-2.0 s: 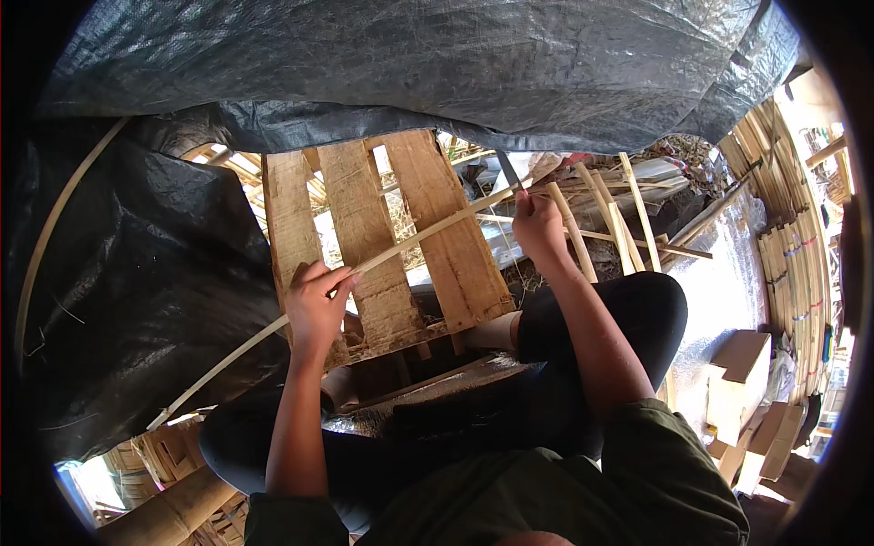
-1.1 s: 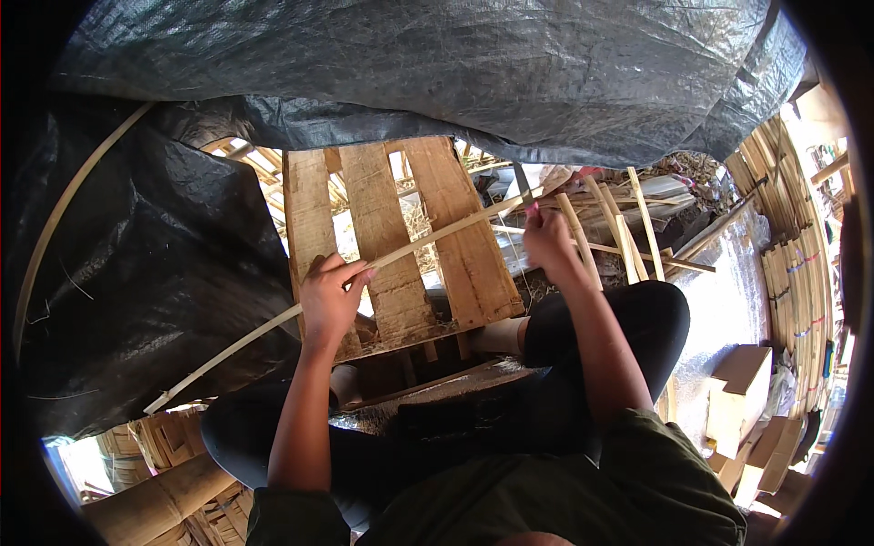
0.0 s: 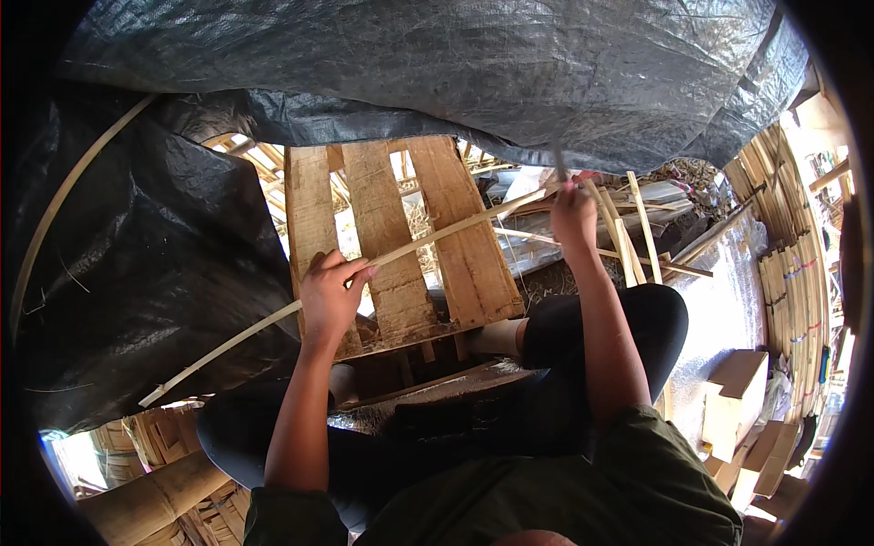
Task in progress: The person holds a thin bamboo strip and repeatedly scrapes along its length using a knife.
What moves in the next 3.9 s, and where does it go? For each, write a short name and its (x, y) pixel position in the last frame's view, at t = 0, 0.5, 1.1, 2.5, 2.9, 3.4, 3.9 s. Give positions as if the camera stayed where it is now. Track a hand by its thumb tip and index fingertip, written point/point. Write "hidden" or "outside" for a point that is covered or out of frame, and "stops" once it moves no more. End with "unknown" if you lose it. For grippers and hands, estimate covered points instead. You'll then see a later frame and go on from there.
knife with pink handle: (563, 173) (520, 197) (522, 195) (522, 200) (543, 192) (518, 201) (551, 197)
right hand: (555, 187)/(546, 212) (530, 201)/(526, 226) (526, 207)/(524, 229) (524, 213)/(523, 229) (546, 194)/(540, 218) (518, 215)/(514, 234) (541, 203)/(543, 221)

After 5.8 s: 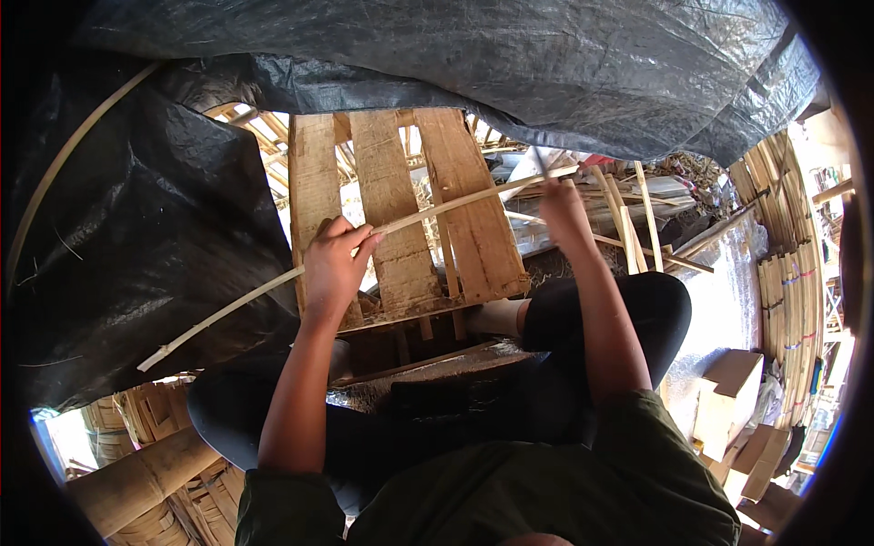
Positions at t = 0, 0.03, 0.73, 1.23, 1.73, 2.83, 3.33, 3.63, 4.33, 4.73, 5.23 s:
thin bamboo strip: (374, 232) (379, 229) (358, 241) (373, 233) (365, 236) (376, 234) (375, 234) (379, 233) (349, 248) (344, 251) (338, 253)
knife with pink handle: (544, 172) (534, 175) (487, 195) (534, 174) (480, 186) (525, 179) (469, 194) (455, 203) (421, 204) (450, 169) (423, 152)
right hand: (543, 176)/(545, 194) (528, 181)/(531, 202) (510, 197)/(518, 200) (528, 178)/(536, 199) (498, 190)/(506, 209) (533, 185)/(532, 209) (487, 203)/(500, 218) (464, 225)/(488, 231) (427, 214)/(438, 246) (437, 186)/(447, 210) (412, 182)/(424, 190)

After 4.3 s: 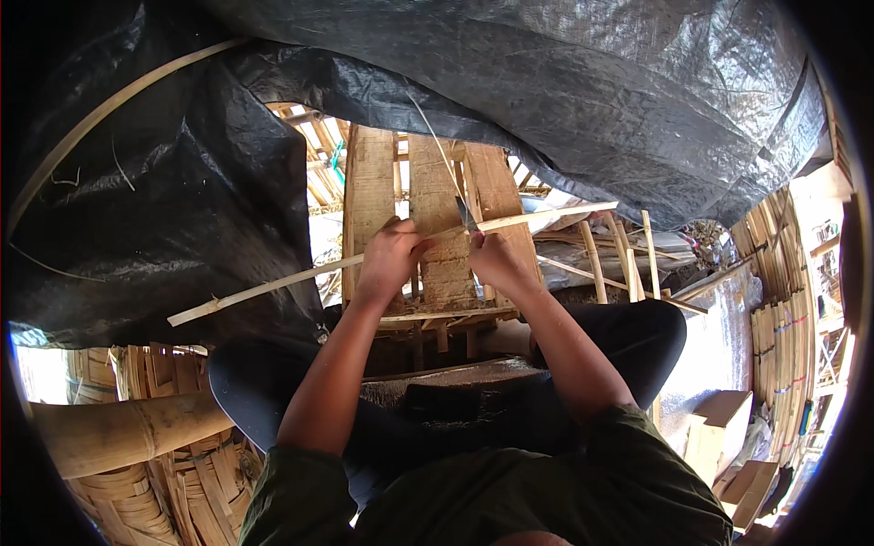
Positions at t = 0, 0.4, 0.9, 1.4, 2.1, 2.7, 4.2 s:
thin bamboo strip: (403, 247) (398, 249) (392, 250) (384, 253) (385, 251) (385, 250) (432, 237)
knife with pink handle: (470, 222) (503, 195) (481, 177) (494, 196) (497, 172) (557, 186) (573, 203)
right hand: (474, 231)/(478, 262) (489, 208)/(493, 230) (468, 201)/(476, 210) (505, 223)/(517, 228) (503, 179)/(502, 199) (561, 189)/(553, 204) (570, 206)/(564, 220)

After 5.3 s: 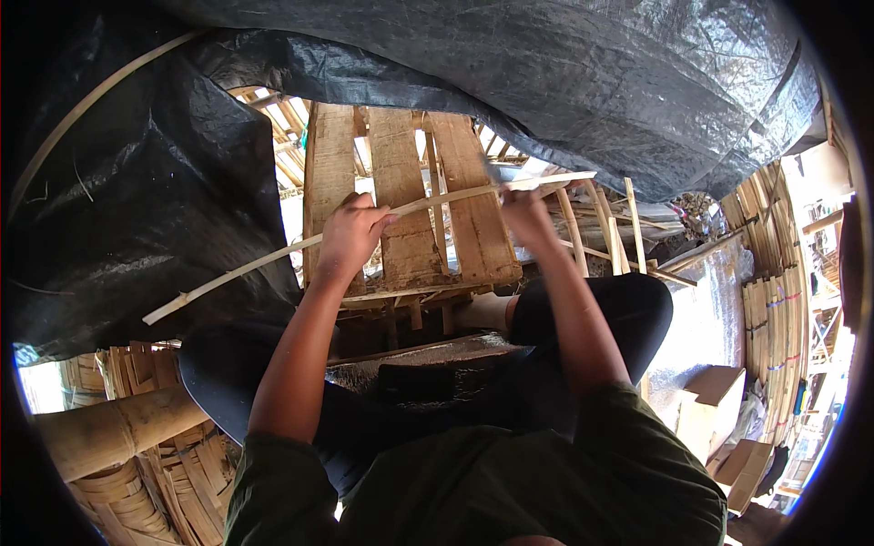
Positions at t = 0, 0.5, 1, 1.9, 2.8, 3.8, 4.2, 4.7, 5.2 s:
thin bamboo strip: (377, 217) (374, 222) (364, 226) (383, 217) (386, 217) (366, 225) (366, 224) (369, 226) (348, 231)
knife with pink handle: (498, 182) (546, 176) (552, 173) (510, 186) (514, 190) (501, 204) (511, 190) (516, 187) (547, 198)
left hand: (395, 219)/(388, 212) (407, 215)/(402, 212) (414, 215)/(407, 215) (417, 214)/(411, 210) (442, 206)/(432, 206) (439, 208)/(432, 208) (441, 208)/(433, 208) (436, 214)/(431, 212) (394, 226)/(384, 224)
right hand: (515, 183)/(515, 201) (538, 180)/(546, 204) (553, 183)/(557, 192) (513, 204)/(516, 194) (529, 199)/(531, 205) (510, 199)/(517, 219) (507, 199)/(516, 221) (507, 197)/(514, 220) (536, 208)/(547, 187)

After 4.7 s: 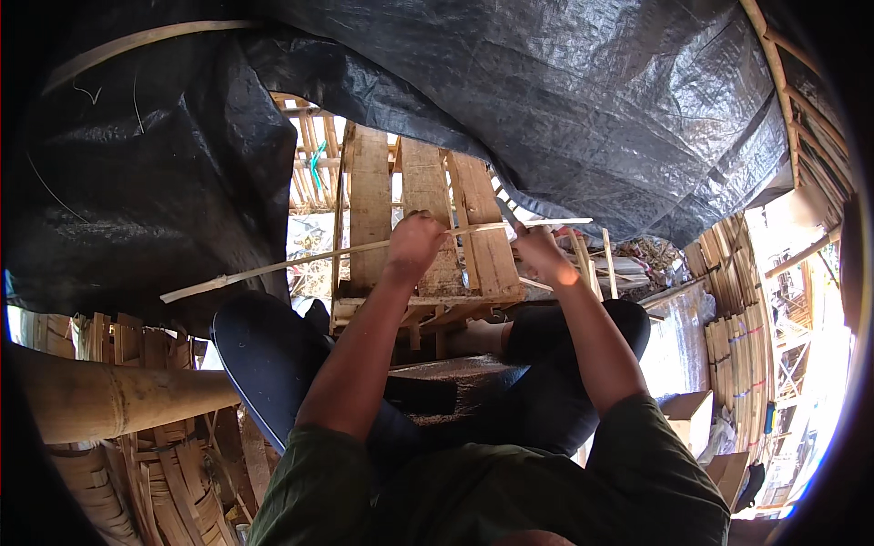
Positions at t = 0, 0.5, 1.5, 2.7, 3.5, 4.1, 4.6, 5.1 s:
thin bamboo strip: (384, 243) (368, 244) (410, 236) (409, 237) (415, 234) (409, 236) stops
knife with pink handle: (513, 221) (536, 232) (509, 212) (489, 227) (531, 223) (530, 220) (549, 223) (564, 218)
left hand: (446, 238)/(441, 237) (409, 244)/(400, 242) (420, 236)/(416, 232) (432, 241)/(416, 236) (431, 238)/(415, 233) (434, 239)/(418, 236) stops
right hand: (505, 229)/(509, 249) (527, 240)/(536, 224) (513, 223)/(518, 221) (495, 237)/(494, 255) (535, 223)/(526, 242) (534, 226)/(527, 245) (550, 224)/(543, 238) (562, 222)/(552, 236)

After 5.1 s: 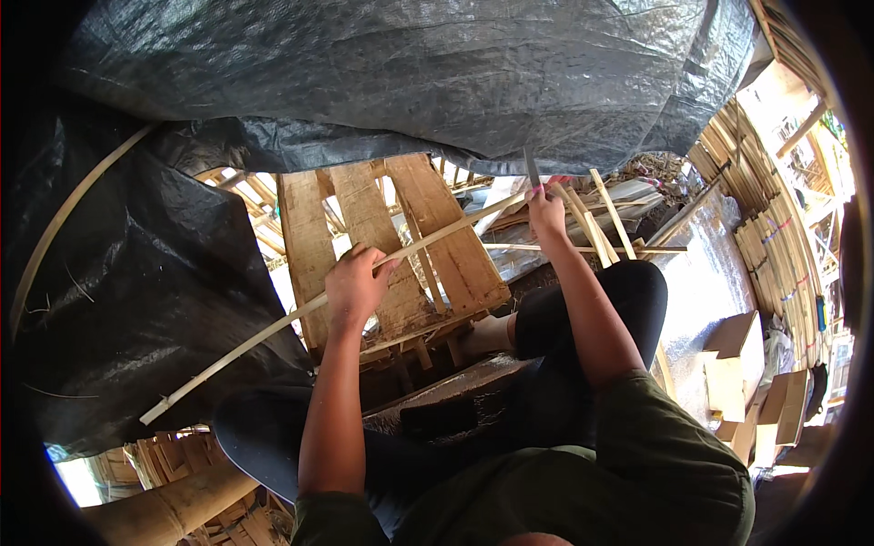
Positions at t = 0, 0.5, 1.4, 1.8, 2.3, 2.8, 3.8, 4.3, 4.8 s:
thin bamboo strip: (361, 274) (359, 276) (354, 274) (347, 279) (337, 287) (345, 281) (347, 283) (344, 281) (358, 269)
knife with pink handle: (535, 179) (534, 181) (480, 216) (497, 201) (477, 205) (498, 168) (482, 184) (501, 192) (519, 170)
right hand: (535, 185)/(530, 203) (532, 186)/(526, 206) (480, 216)/(485, 244) (492, 200)/(498, 226) (470, 217)/(483, 230) (486, 186)/(489, 198) (472, 201)/(478, 200) (497, 197)/(503, 218) (508, 181)/(512, 196)

